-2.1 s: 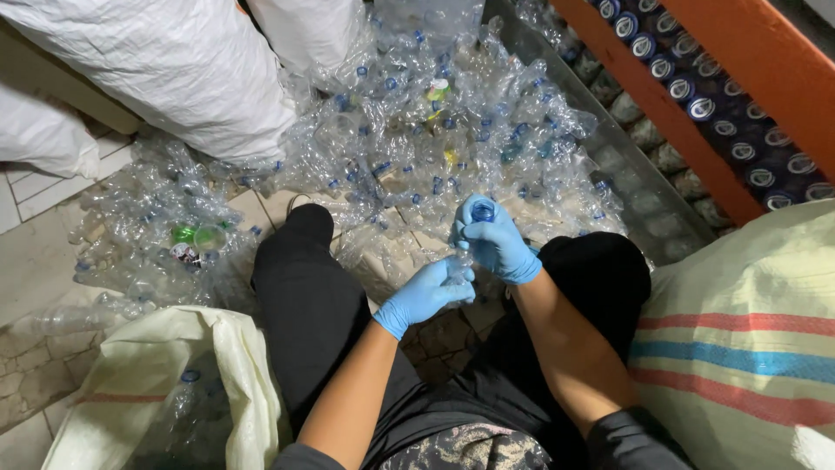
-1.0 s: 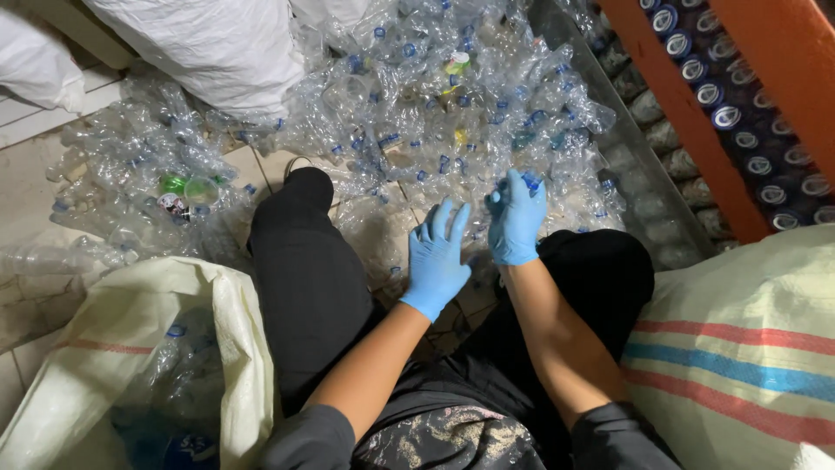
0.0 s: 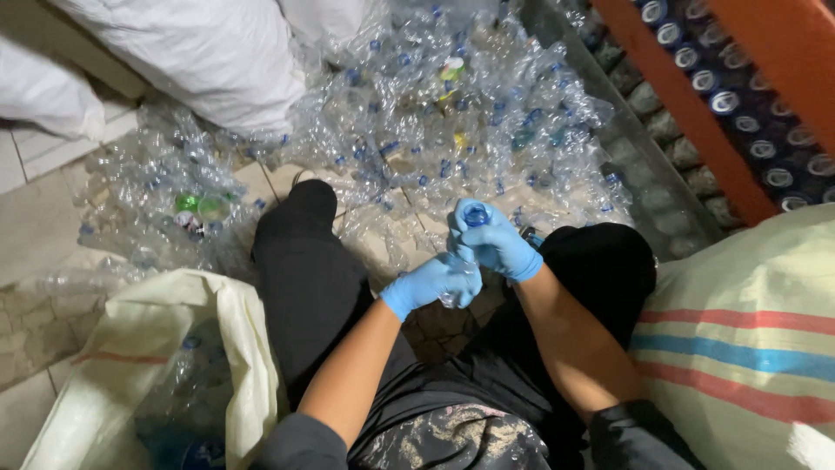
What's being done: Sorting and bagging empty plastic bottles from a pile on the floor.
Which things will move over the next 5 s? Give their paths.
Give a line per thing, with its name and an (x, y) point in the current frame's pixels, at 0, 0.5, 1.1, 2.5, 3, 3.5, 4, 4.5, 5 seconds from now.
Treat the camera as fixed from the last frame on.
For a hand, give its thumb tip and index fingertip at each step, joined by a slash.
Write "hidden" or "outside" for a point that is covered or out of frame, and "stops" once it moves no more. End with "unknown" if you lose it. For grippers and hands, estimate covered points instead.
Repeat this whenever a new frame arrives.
small clear plastic bottle with blue neck ring: (462, 258) (389, 237) (95, 430) hidden hidden hidden hidden hidden hidden
small clear plastic bottle with blue neck ring: hidden hidden hidden hidden hidden hidden (441, 143) (453, 233) (434, 205)
left hand: (483, 286)/(471, 292) (404, 274)/(377, 274) (109, 457)/(54, 464) (407, 156)/(402, 106) (415, 140)/(400, 91) (421, 137)/(402, 91) (440, 169)/(430, 139) (449, 222)/(468, 246) (432, 220)/(424, 202)
right hand: (460, 236)/(462, 225) (466, 208)/(433, 189) (459, 198)/(446, 193) (441, 206)/(447, 197) (444, 207)/(456, 197) (441, 198)/(448, 197) (454, 131)/(460, 146) (472, 189)/(442, 153) (423, 180)/(429, 173)

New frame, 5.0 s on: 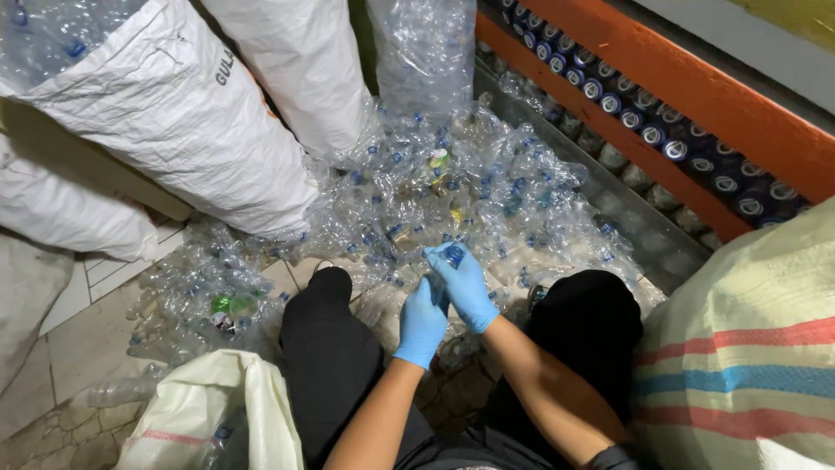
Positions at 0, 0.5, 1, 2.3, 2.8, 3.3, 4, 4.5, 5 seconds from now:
small clear plastic bottle with blue neck ring: (441, 281) (435, 302) (432, 279) (456, 330) (452, 312) (460, 346) (454, 304) (457, 301) (400, 308)
left hand: (441, 294)/(432, 278) (412, 291)/(448, 314) (441, 294)/(434, 284) (430, 306)/(464, 344) (456, 309)/(459, 307) (459, 334)/(470, 363) (468, 322)/(461, 311) (463, 316)/(458, 317) (379, 342)/(357, 329)
right hand: (427, 260)/(432, 252) (439, 281)/(433, 262) (424, 279)/(430, 260) (476, 241)/(449, 283) (452, 232)/(440, 266) (468, 280)/(442, 302) (444, 246)/(442, 274) (442, 248)/(442, 272) (457, 247)/(441, 253)

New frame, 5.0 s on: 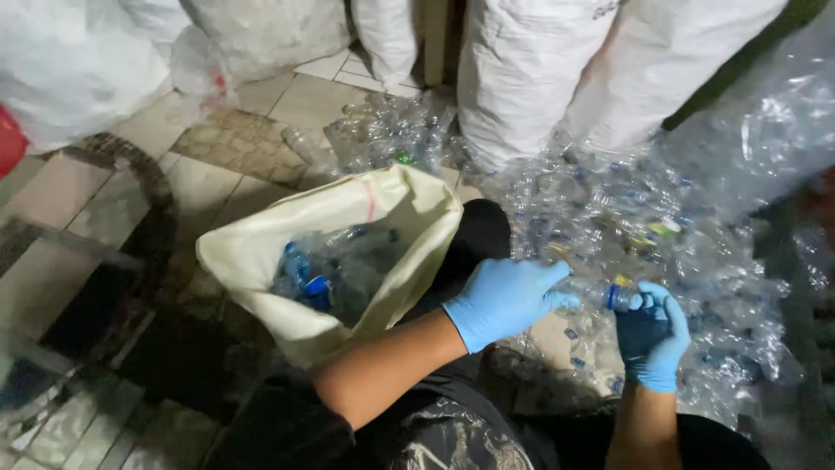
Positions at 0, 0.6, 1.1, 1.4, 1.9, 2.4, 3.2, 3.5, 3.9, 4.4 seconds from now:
small clear plastic bottle with blue neck ring: (581, 292) (344, 221) hidden hidden hidden hidden hidden hidden hidden hidden
clear plastic bottle with blue neck ring: hidden hidden hidden hidden hidden hidden hidden (610, 250) (631, 273) (611, 317)
left hand: (567, 299)/(548, 275) (333, 232)/(323, 193) (342, 234)/(291, 157) (364, 207)/(329, 139) (604, 181)/(605, 183) (612, 224)/(611, 230) (606, 212)/(611, 202) (591, 251)/(637, 218) (599, 290)/(610, 265) (601, 327)/(601, 320)
right hand: (665, 294)/(643, 286) (660, 298)/(647, 291) (655, 295)/(644, 289) (653, 288)/(642, 284) (671, 285)/(661, 282) (585, 311)/(587, 315) (577, 275)/(590, 271) (608, 256)/(619, 244) (682, 269)/(658, 254) (635, 289)/(648, 253)

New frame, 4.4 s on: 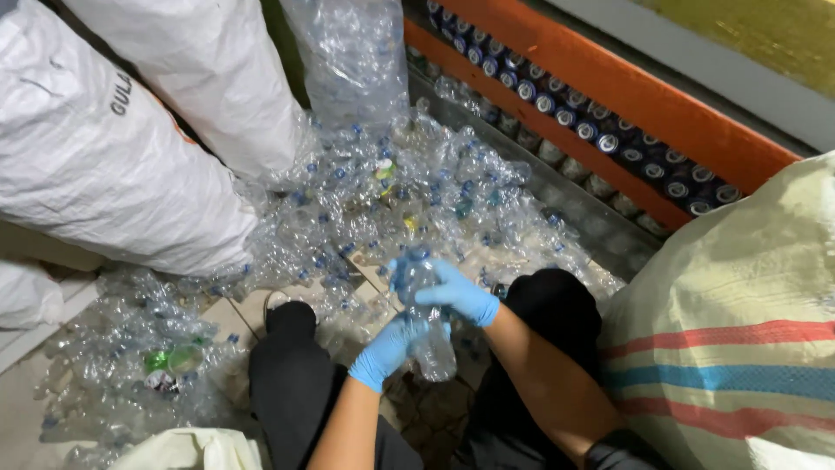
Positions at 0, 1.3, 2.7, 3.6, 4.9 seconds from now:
clear plastic bottle with blue neck ring: (427, 317) (432, 315) (397, 314) outside hidden
left hand: (431, 323)/(431, 306) (432, 338)/(452, 308) (419, 343)/(405, 326) outside (370, 264)/(357, 257)
right hand: (410, 303)/(392, 261) (451, 281)/(414, 262) (422, 238)/(396, 237) (408, 267)/(393, 266) (429, 350)/(427, 335)

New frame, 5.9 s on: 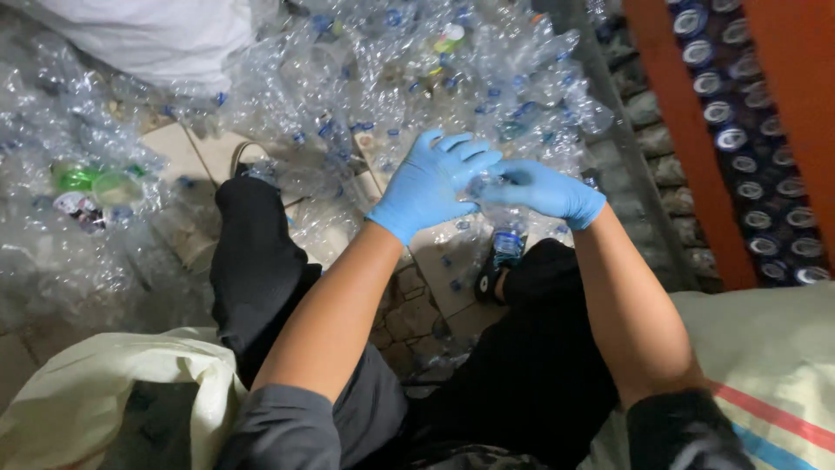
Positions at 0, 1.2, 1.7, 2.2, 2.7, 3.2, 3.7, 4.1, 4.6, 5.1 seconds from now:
large crumpled clear plastic bottle with blue neck ring: (485, 191) (526, 119) (483, 135) (514, 217) (518, 189) (533, 162) (538, 143) (532, 148) (485, 190) (465, 205)
crumpled clear plastic bottle with blue neck ring: hidden (472, 127) (461, 121) (466, 269) (457, 258) (485, 233) (481, 218) (475, 216) (451, 200) hidden
left hand: (473, 199)/(492, 153) (485, 150)/(444, 86) (494, 193)/(476, 136) (485, 245)/(538, 251) (477, 188)/(531, 221) (466, 203)/(522, 206) (477, 218)/(486, 191) (482, 191)/(483, 195) (469, 175)/(471, 179) (447, 186)/(452, 192)
right hand: (484, 202)/(478, 188) (554, 136)/(530, 113) (500, 151)/(513, 120) (584, 197)/(499, 105) (547, 189)/(511, 127) (541, 158)/(535, 121) (509, 148)/(520, 123) (500, 137)/(523, 139) (473, 208)/(498, 165) (450, 238)/(468, 149)

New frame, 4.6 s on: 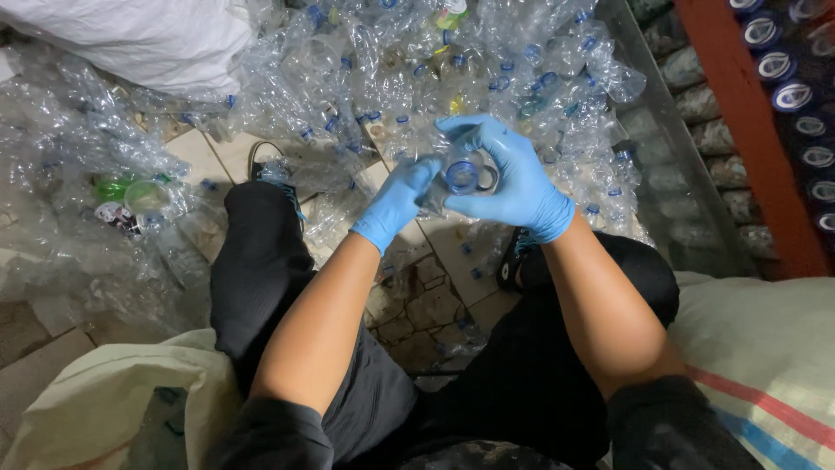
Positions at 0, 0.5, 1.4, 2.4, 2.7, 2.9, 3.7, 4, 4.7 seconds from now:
large crumpled clear plastic bottle with blue neck ring: (457, 180) (442, 195) (452, 184) (385, 286) (165, 441) outside stops
crumpled clear plastic bottle with blue neck ring: (433, 191) hidden hidden hidden hidden hidden (438, 370) (440, 324) (398, 356)
left hand: (448, 164)/(454, 168) (433, 175)/(441, 180) (444, 154)/(456, 158) (471, 274)/(469, 247) (434, 242)/(434, 220) (411, 221)/(415, 201) (451, 294)/(462, 268) (466, 282)/(460, 257) (454, 272)/(440, 237)
right hand: (439, 200)/(464, 154) (428, 230)/(433, 139) (443, 217)/(454, 134) (389, 307)/(401, 241) outside/(93, 453) outside (476, 265)/(423, 215) (447, 273)/(430, 223) (430, 261)/(445, 230)

